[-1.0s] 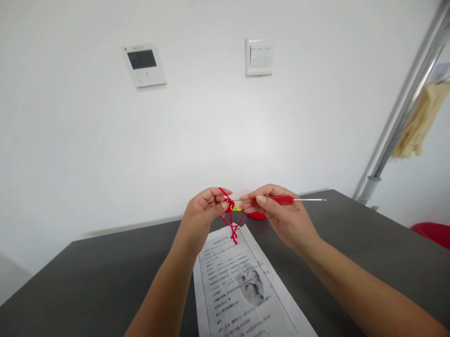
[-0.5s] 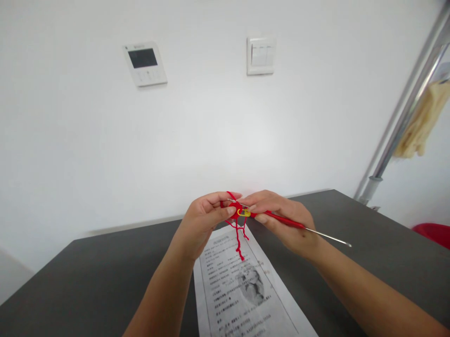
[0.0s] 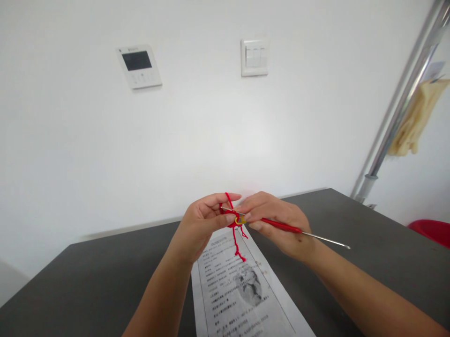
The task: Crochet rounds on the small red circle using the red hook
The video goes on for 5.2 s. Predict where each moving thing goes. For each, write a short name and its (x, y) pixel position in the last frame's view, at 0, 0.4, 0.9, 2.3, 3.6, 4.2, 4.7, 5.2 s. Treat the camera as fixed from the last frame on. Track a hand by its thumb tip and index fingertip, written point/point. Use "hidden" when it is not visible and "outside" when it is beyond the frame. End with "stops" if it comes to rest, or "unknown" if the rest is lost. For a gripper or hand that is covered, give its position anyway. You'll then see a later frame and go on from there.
red-handled crochet hook: (280, 226) (271, 221) (273, 227) (287, 208) (294, 211) (305, 220) (302, 233) (291, 230)
small red crochet circle with yellow stitch marker: (233, 216) (234, 210) (230, 221) (222, 220) (234, 220) (237, 221) stops
left hand: (243, 218)/(242, 199) (241, 209)/(234, 187) (239, 222)/(244, 209) (228, 218)/(232, 206) (236, 215)/(236, 204) (235, 214)/(236, 204) (227, 212)/(237, 208) (230, 212)/(239, 211)
right hand: (249, 224)/(241, 226) (245, 214)/(238, 216) (243, 225)/(237, 224) (269, 211)/(262, 211) (267, 214)/(257, 215) (266, 218)/(256, 228) (261, 225)/(249, 232) (255, 221)/(242, 226)

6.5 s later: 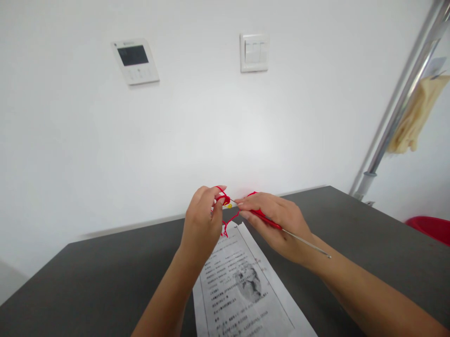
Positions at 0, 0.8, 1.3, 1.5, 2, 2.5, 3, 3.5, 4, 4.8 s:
red-handled crochet hook: (267, 220) (273, 224) (277, 218) (277, 218) (266, 228) (277, 221) (289, 227) (293, 223) (294, 225) (298, 216)
small red crochet circle with yellow stitch marker: (224, 200) (229, 208) (229, 209) (232, 210) (231, 206) (231, 217) (217, 216) (213, 223) (214, 224) (218, 228)
left hand: (218, 197)/(228, 192) (239, 209)/(240, 200) (232, 203)/(232, 190) (237, 208)/(235, 189) (235, 202)/(226, 183) (238, 214)/(245, 199) (221, 208)/(231, 190) (221, 215)/(232, 205) (220, 219)/(236, 206) (226, 227)/(231, 216)
right hand: (245, 215)/(233, 211) (247, 218)/(233, 213) (248, 213)/(236, 213) (247, 214)/(239, 213) (240, 215)/(230, 213) (245, 218)/(237, 216) (253, 223)/(242, 221) (261, 225)/(252, 223) (263, 228)/(254, 227) (274, 225)/(265, 223)

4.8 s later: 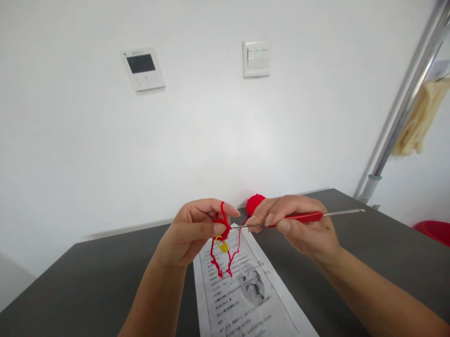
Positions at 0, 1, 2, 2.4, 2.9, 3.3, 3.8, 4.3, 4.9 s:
red-handled crochet hook: (300, 217) (291, 222) (289, 209) (292, 209) (298, 210) (304, 219) (304, 230) (297, 242) (301, 253)
small red crochet circle with yellow stitch marker: (221, 228) (237, 217) (236, 221) (237, 221) (238, 227) (239, 226) (238, 223) (236, 219) (235, 217)
left hand: (230, 228)/(235, 217) (243, 212)/(244, 200) (240, 216)/(238, 206) (240, 216)/(238, 206) (240, 222)/(243, 211) (240, 220)/(242, 213) (238, 216)/(238, 207) (232, 214)/(237, 206) (228, 211)/(236, 204)
right hand: (276, 225)/(268, 223) (256, 221)/(254, 222) (267, 215)/(266, 212) (268, 216)/(268, 214) (274, 218)/(275, 217) (267, 222)/(263, 225) (263, 223)/(260, 231) (259, 228)/(253, 236) (263, 236)/(250, 239)

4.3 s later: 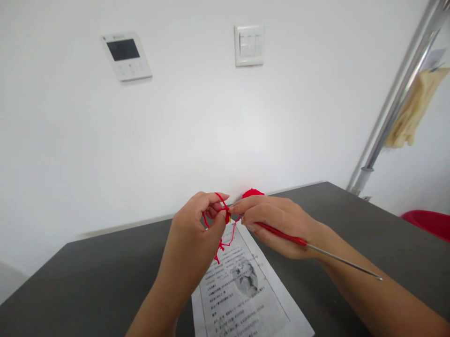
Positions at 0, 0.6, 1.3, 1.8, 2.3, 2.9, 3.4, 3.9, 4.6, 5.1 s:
red-handled crochet hook: (287, 237) (291, 248) (283, 240) (262, 232) (259, 218) (265, 226) (268, 217) (272, 220) (279, 224) (284, 210)
small red crochet circle with yellow stitch marker: (226, 215) (225, 213) (232, 211) (228, 203) (217, 196) (221, 208) (224, 208) (227, 205) (221, 214) (210, 219)
left hand: (223, 210)/(229, 202) (218, 207)/(227, 199) (236, 207)/(231, 192) (226, 200)/(226, 182) (214, 194)/(224, 191) (228, 207)/(231, 204) (231, 204)/(230, 188) (234, 202)/(230, 186) (226, 210)/(233, 194) (215, 212)/(224, 201)
right hand: (250, 224)/(243, 232) (252, 232)/(239, 235) (248, 227)/(242, 229) (237, 215)/(230, 214) (236, 211)/(228, 210) (238, 218)/(226, 216) (237, 213)/(230, 213) unknown

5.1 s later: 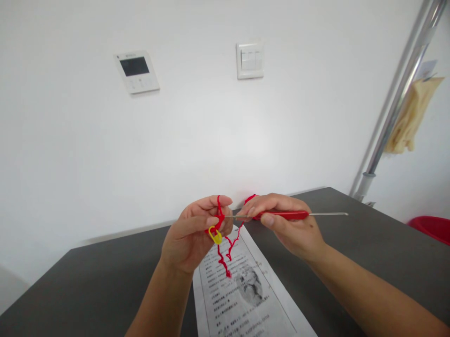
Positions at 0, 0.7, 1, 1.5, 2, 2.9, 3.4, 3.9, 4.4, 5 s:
red-handled crochet hook: (287, 215) (295, 216) (286, 239) (289, 216) (291, 227) (298, 215) (302, 223) (282, 237) (283, 243) (269, 226)
small red crochet circle with yellow stitch marker: (217, 224) (226, 222) (231, 221) (234, 217) (238, 218) (237, 227) (237, 223) (238, 220) (239, 215) (225, 205)
left hand: (221, 218)/(229, 206) (233, 219)/(233, 207) (241, 222)/(240, 207) (238, 211)/(237, 202) (239, 215)/(237, 204) (237, 222)/(239, 213) (237, 218)/(236, 209) (232, 214)/(238, 209) (241, 211)/(235, 197) (221, 203)/(228, 192)
right hand: (259, 219)/(249, 218) (263, 218)/(253, 218) (253, 234)/(237, 229) (257, 213)/(250, 214) (254, 220)/(248, 220) (263, 222)/(260, 226) (260, 222)/(260, 228) (251, 225)/(246, 231) (250, 228)/(245, 225) (241, 216)/(235, 216)

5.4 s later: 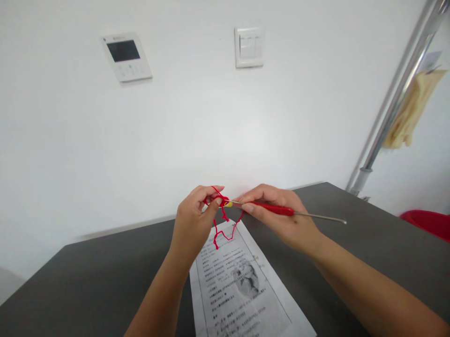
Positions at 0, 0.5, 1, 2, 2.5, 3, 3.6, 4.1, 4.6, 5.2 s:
red-handled crochet hook: (277, 210) (269, 223) (274, 211) (275, 219) (287, 222) (296, 212) (287, 226) (282, 196) (276, 193) (291, 225)
small red crochet circle with yellow stitch marker: (221, 200) (225, 210) (228, 212) (229, 213) (216, 214) (217, 217) (228, 214) (229, 210) (230, 213) (231, 214)
left hand: (220, 198)/(225, 192) (232, 209)/(234, 202) (234, 210)/(231, 189) (240, 211)/(243, 193) (223, 207)/(231, 189) (224, 212)/(237, 205) (241, 214)/(243, 200) (227, 205)/(232, 205) (236, 211)/(232, 195) (238, 209)/(234, 193)
right hand: (241, 207)/(237, 208) (240, 219)/(232, 218) (239, 212)/(238, 212) (240, 215)/(232, 215) (246, 218)/(238, 218) (259, 219)/(253, 221) (250, 220)/(240, 219) (259, 195)/(252, 200) (258, 192)/(252, 199) (247, 219)/(245, 221)

